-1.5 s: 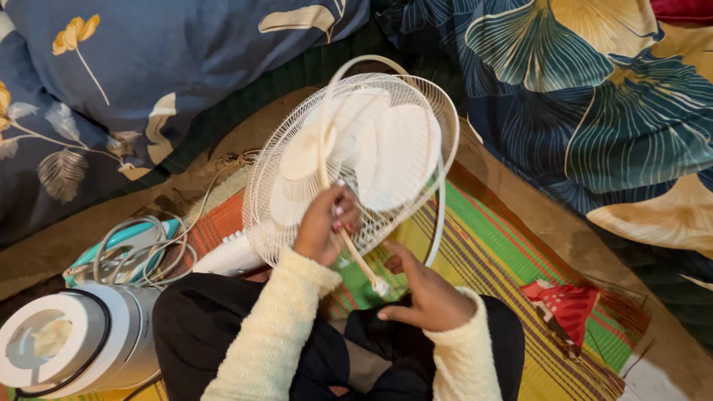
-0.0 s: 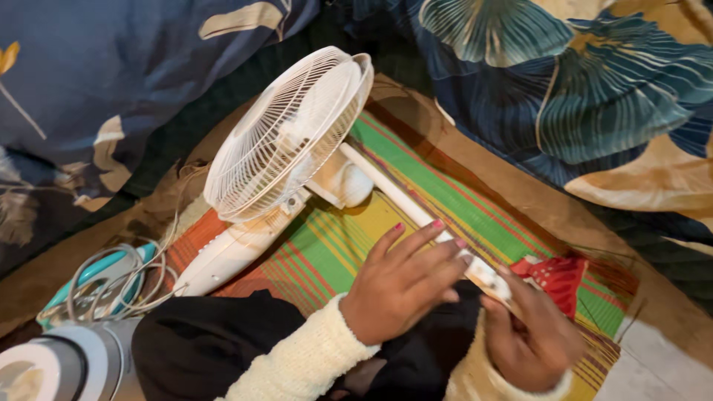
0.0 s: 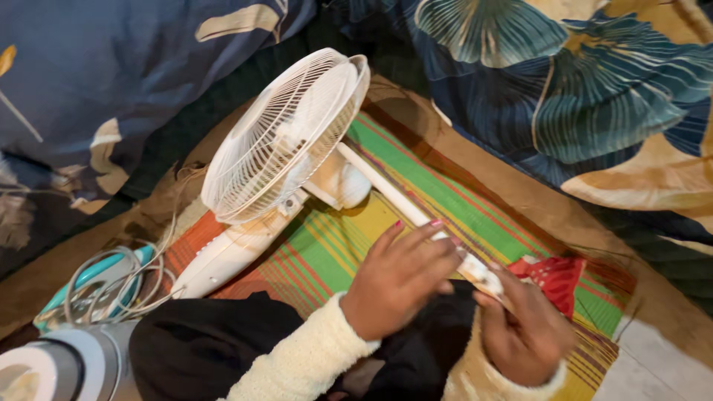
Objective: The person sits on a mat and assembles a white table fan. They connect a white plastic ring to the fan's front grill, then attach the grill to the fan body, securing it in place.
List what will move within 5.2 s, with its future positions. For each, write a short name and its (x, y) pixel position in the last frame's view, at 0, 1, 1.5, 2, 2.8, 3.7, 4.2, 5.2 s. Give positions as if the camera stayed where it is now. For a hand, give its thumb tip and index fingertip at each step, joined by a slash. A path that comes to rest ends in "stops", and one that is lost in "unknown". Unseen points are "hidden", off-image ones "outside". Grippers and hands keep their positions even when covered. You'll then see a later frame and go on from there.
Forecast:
white plastic ring: (429, 223) (422, 245) (392, 231) (386, 232) (348, 271) (368, 315) (356, 267) (341, 290)
left hand: (447, 285)/(460, 257) (380, 308)/(380, 293) (326, 295)/(323, 284) (327, 285)/(327, 269) (338, 349)/(327, 329) (352, 356)/(353, 351) (341, 280)/(345, 263) (315, 311)/(321, 302)
right hand: (486, 288)/(500, 268) (406, 303)/(401, 277) (349, 286)/(347, 286) (338, 278)/(337, 273) (366, 333)/(371, 336) (393, 332)/(398, 328) (362, 270)/(363, 264) (349, 301)/(350, 287)

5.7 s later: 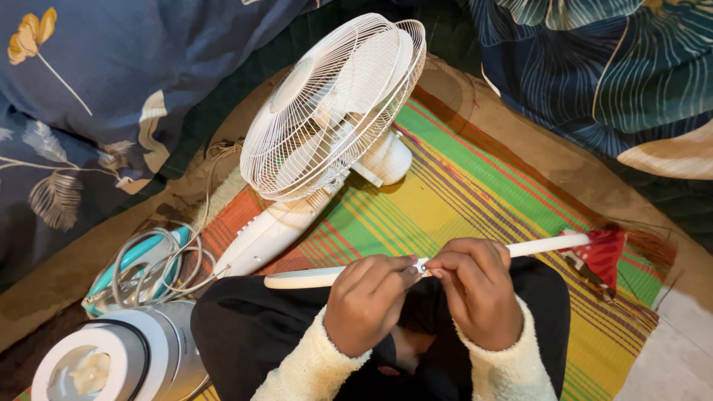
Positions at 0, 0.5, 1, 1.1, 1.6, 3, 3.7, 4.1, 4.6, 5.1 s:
white plastic ring: (427, 262) (418, 254) (405, 175) (392, 113) (443, 226) (487, 218) (519, 211) (527, 220) stops
left hand: (402, 284)/(412, 273) (440, 292)/(427, 275) (589, 227)/(624, 211) (621, 267)/(684, 249) (612, 379)/(657, 356) (451, 292)/(446, 241) (474, 269)/(471, 219) (490, 264)/(474, 252) (485, 269)/(478, 258) (485, 269)/(479, 260)
right hand: (436, 266)/(436, 261) (457, 247)/(460, 247) (615, 209)/(611, 210) (653, 243)/(644, 235) (616, 336)/(617, 329) (461, 276)/(464, 253) (479, 257)/(499, 244) (489, 249)/(508, 239) (490, 257)/(515, 246) (492, 258)/(513, 246)

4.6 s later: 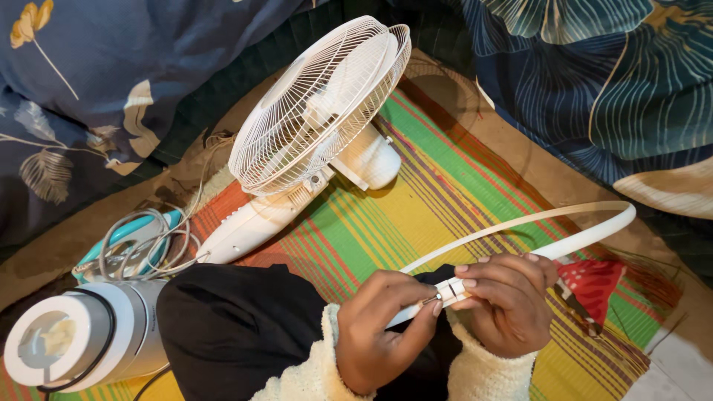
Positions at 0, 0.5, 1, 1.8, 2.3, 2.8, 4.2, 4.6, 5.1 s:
left hand: (436, 304)/(427, 292) (435, 304)/(427, 294) (429, 300)/(424, 295) (421, 298)/(421, 290) (425, 298)/(418, 290) (427, 300)/(415, 292) (428, 309)/(420, 300) (425, 306)/(424, 298) (427, 315)/(415, 299)
right hand: (445, 292)/(474, 284) (448, 293)/(473, 283) (443, 287)/(468, 284) (437, 285)/(461, 286) (436, 290)/(459, 287) (444, 284)/(466, 289) (440, 298)/(467, 303) (441, 294)/(465, 302) (441, 292)/(461, 300)

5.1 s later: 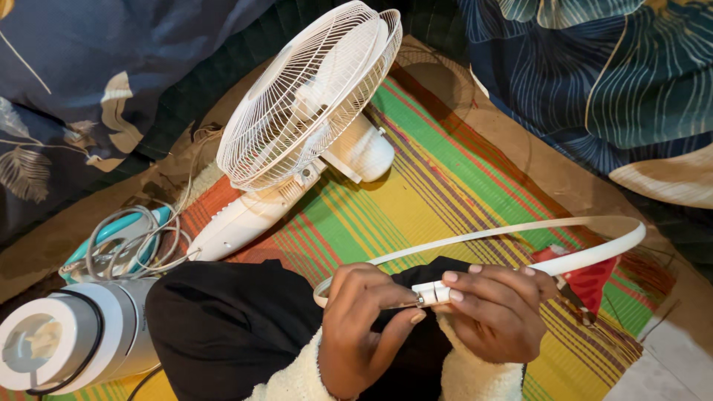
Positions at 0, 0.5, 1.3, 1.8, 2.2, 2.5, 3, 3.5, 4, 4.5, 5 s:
left hand: (421, 311)/(407, 296) (414, 302)/(408, 295) (407, 304)/(398, 293) (407, 297)/(402, 287) (405, 299)/(405, 289) (408, 295)/(404, 287) (409, 307)/(414, 296) (405, 298)/(400, 289) (408, 310)/(415, 299) (406, 299)/(402, 290) (408, 303)/(401, 288)

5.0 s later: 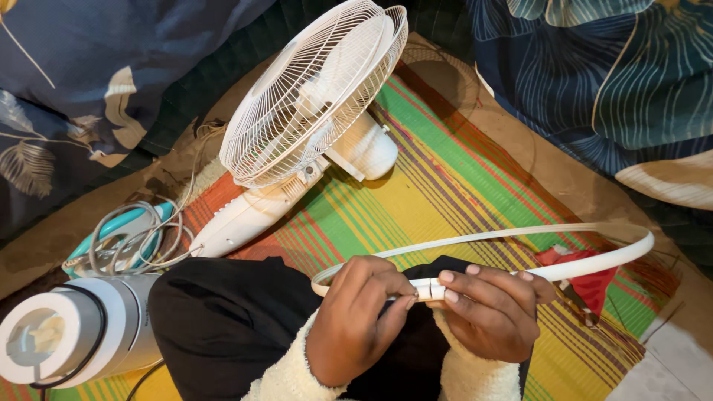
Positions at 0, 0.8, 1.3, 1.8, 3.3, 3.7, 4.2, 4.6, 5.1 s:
white plastic ring: (482, 262) (482, 259) (483, 258) (482, 261) (481, 262) (482, 262) (474, 255) (469, 251) (469, 251)
left hand: (410, 301)/(403, 286) (407, 299)/(407, 285) (406, 304)/(411, 286) (404, 299)/(400, 289) (409, 299)/(405, 290) (411, 300)/(409, 287) (399, 275)/(395, 267) (392, 275)/(390, 269) (397, 279)/(397, 271)
right hand: (437, 284)/(450, 296) (435, 279)/(450, 293) (436, 281)/(450, 293) (434, 284)/(450, 297) (438, 284)/(452, 296) (439, 287)/(454, 299) (408, 283)/(436, 263) (401, 273)/(408, 262) (414, 273)/(419, 268)

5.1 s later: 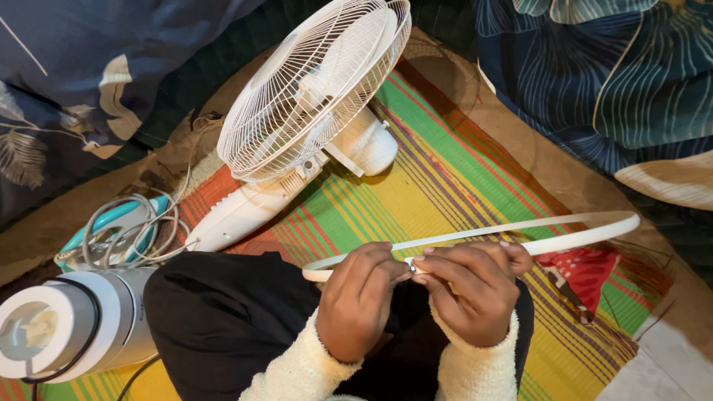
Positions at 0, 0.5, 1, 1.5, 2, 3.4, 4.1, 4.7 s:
left hand: (398, 274)/(398, 266) (413, 281)/(407, 263) (412, 280)/(406, 264) (415, 284)/(408, 271) (412, 280)/(407, 266) (407, 282)/(409, 266) (413, 281)/(410, 261) (398, 336)/(452, 264)
right hand: (415, 268)/(421, 263) (420, 269)/(426, 263) (417, 269)/(423, 263) (422, 269)/(427, 263) (420, 272)/(424, 266) (422, 269)/(425, 265) (425, 271)/(428, 269) (412, 332)/(411, 326)

